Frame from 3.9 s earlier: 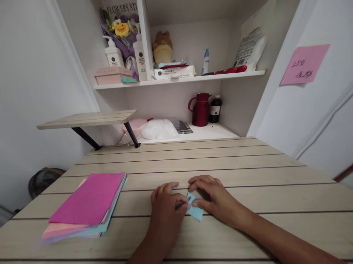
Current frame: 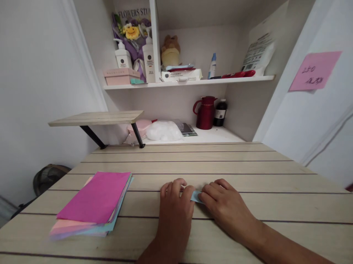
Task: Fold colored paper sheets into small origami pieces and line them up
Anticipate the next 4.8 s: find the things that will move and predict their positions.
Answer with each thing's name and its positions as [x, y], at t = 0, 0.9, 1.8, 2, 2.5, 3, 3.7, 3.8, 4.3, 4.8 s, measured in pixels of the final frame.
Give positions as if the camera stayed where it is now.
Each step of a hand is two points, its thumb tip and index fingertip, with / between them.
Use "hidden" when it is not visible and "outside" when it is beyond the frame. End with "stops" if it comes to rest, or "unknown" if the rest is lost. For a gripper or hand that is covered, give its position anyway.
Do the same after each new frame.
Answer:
folded light blue paper: [197, 197] [194, 193] [194, 195] [194, 195] [201, 194] [200, 194] [192, 192] [192, 194] [196, 188] [199, 187]
left hand: [188, 201]/[196, 192] [190, 199]/[193, 202] [188, 198]/[186, 203] [187, 196]/[186, 199] [201, 213]/[201, 191] [206, 216]/[202, 192] [186, 198]/[190, 187] [181, 193]/[181, 182] [190, 196]/[191, 190] [188, 199]/[195, 186]
right hand: [203, 197]/[203, 204] [201, 195]/[197, 194] [197, 193]/[204, 196] [198, 192]/[206, 197] [204, 185]/[203, 189] [203, 191]/[205, 192] [199, 193]/[201, 193] [200, 193]/[200, 191] [201, 197]/[194, 187] [204, 196]/[197, 182]

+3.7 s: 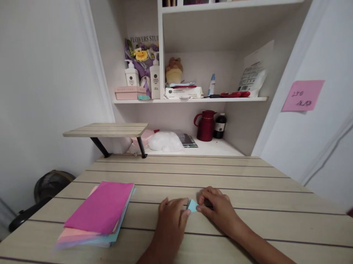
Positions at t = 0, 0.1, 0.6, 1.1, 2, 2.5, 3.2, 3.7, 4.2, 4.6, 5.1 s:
folded light blue paper: [192, 206] [192, 208] [197, 202] [199, 201] [203, 201] [203, 200] [203, 201] [199, 201] [208, 194] [214, 214] [199, 202]
left hand: [187, 212]/[191, 201] [183, 207]/[182, 195] [190, 210]/[192, 204] [189, 213]/[195, 200] [193, 209]/[198, 192] [196, 209]/[202, 208] [195, 207]/[197, 207] [193, 204]/[197, 206] [198, 201]/[193, 186] [210, 211]/[213, 205] [198, 201]/[198, 204]
right hand: [200, 207]/[202, 207] [200, 207]/[200, 206] [202, 212]/[195, 201] [204, 211]/[198, 196] [206, 208]/[199, 187] [207, 208]/[199, 186] [204, 207]/[200, 195] [200, 202]/[203, 205] [211, 188]/[211, 198] [206, 201]/[205, 211] [207, 203]/[202, 199]

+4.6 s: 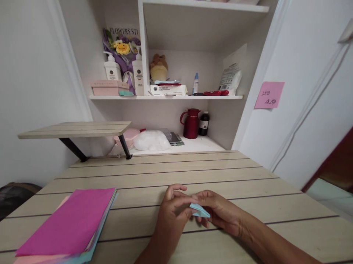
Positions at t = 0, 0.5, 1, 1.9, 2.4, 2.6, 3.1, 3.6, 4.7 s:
folded light blue paper: [199, 210] [185, 200] [189, 191] [185, 197] [190, 202] [191, 203] [190, 203] [189, 206] [182, 205]
left hand: [195, 208]/[198, 202] [184, 199]/[184, 203] [183, 192]/[184, 192] [181, 194]/[182, 204] [185, 196]/[184, 211] [186, 196]/[184, 212] [187, 197]/[186, 204] [186, 198]/[189, 204] [179, 195]/[183, 202]
right hand: [192, 198]/[191, 209] [192, 200]/[188, 196] [190, 196]/[195, 204] [196, 185]/[190, 194] [196, 200]/[185, 189] [196, 202]/[186, 197] [189, 202]/[187, 197] [192, 205]/[191, 208] [194, 191]/[187, 212]

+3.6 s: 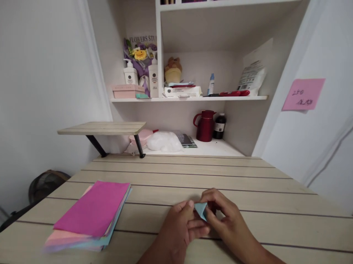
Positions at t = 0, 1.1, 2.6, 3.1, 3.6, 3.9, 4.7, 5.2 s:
folded light blue paper: [201, 210] [194, 207] [197, 201] [199, 201] [198, 204] [197, 206] [199, 205] [196, 208]
left hand: [198, 201]/[201, 207] [191, 196]/[195, 204] [189, 191]/[192, 189] [197, 205]/[198, 209] [193, 208]/[196, 212] [192, 209]/[194, 199] [190, 208]/[195, 207] [188, 206]/[193, 207]
right hand: [205, 208]/[203, 211] [207, 194]/[199, 215] [197, 207]/[204, 218] [198, 207]/[200, 212] [201, 206]/[199, 206] [201, 203]/[201, 209] [201, 204]/[200, 208] [201, 206]/[198, 207]

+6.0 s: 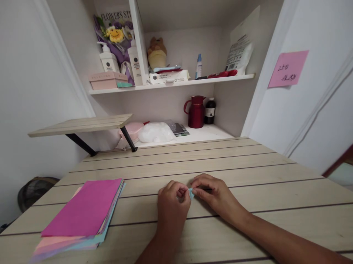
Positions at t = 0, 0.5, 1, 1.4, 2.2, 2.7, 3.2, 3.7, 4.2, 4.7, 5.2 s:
left hand: [184, 193]/[188, 195] [183, 194]/[187, 196] [179, 192]/[182, 195] [182, 194]/[186, 197] [184, 194]/[189, 198] [184, 195]/[189, 198] [184, 194]/[190, 198] [185, 195]/[191, 199] [185, 195]/[191, 200] [186, 197]/[192, 201] [182, 198]/[189, 193]
right hand: [194, 190]/[192, 194] [194, 191]/[192, 195] [197, 189]/[191, 181] [194, 191]/[190, 185] [195, 193]/[190, 185] [198, 196]/[187, 183] [197, 196]/[187, 183] [199, 196]/[190, 191] [201, 195]/[191, 192] [201, 195]/[191, 191] [199, 191]/[193, 192]

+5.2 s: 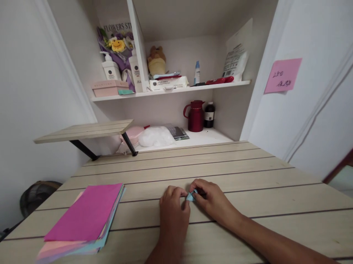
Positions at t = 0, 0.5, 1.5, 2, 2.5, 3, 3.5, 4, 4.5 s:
folded light blue paper: [191, 196] [194, 196] [193, 200] [193, 202] [196, 202] [196, 203] [196, 204] [199, 205] [199, 206]
left hand: [181, 203]/[188, 197] [188, 203]/[191, 196] [183, 208]/[193, 198] [185, 208]/[191, 203] [191, 209]/[192, 203] [191, 208]/[194, 204] [196, 211]/[195, 205] stops
right hand: [198, 196]/[192, 196] [199, 193]/[194, 196] [197, 199]/[194, 200] [194, 201]/[194, 201] [201, 205]/[194, 201] [202, 201]/[193, 202] [199, 202]/[196, 204] [205, 206]/[197, 204] [204, 202]/[197, 203]

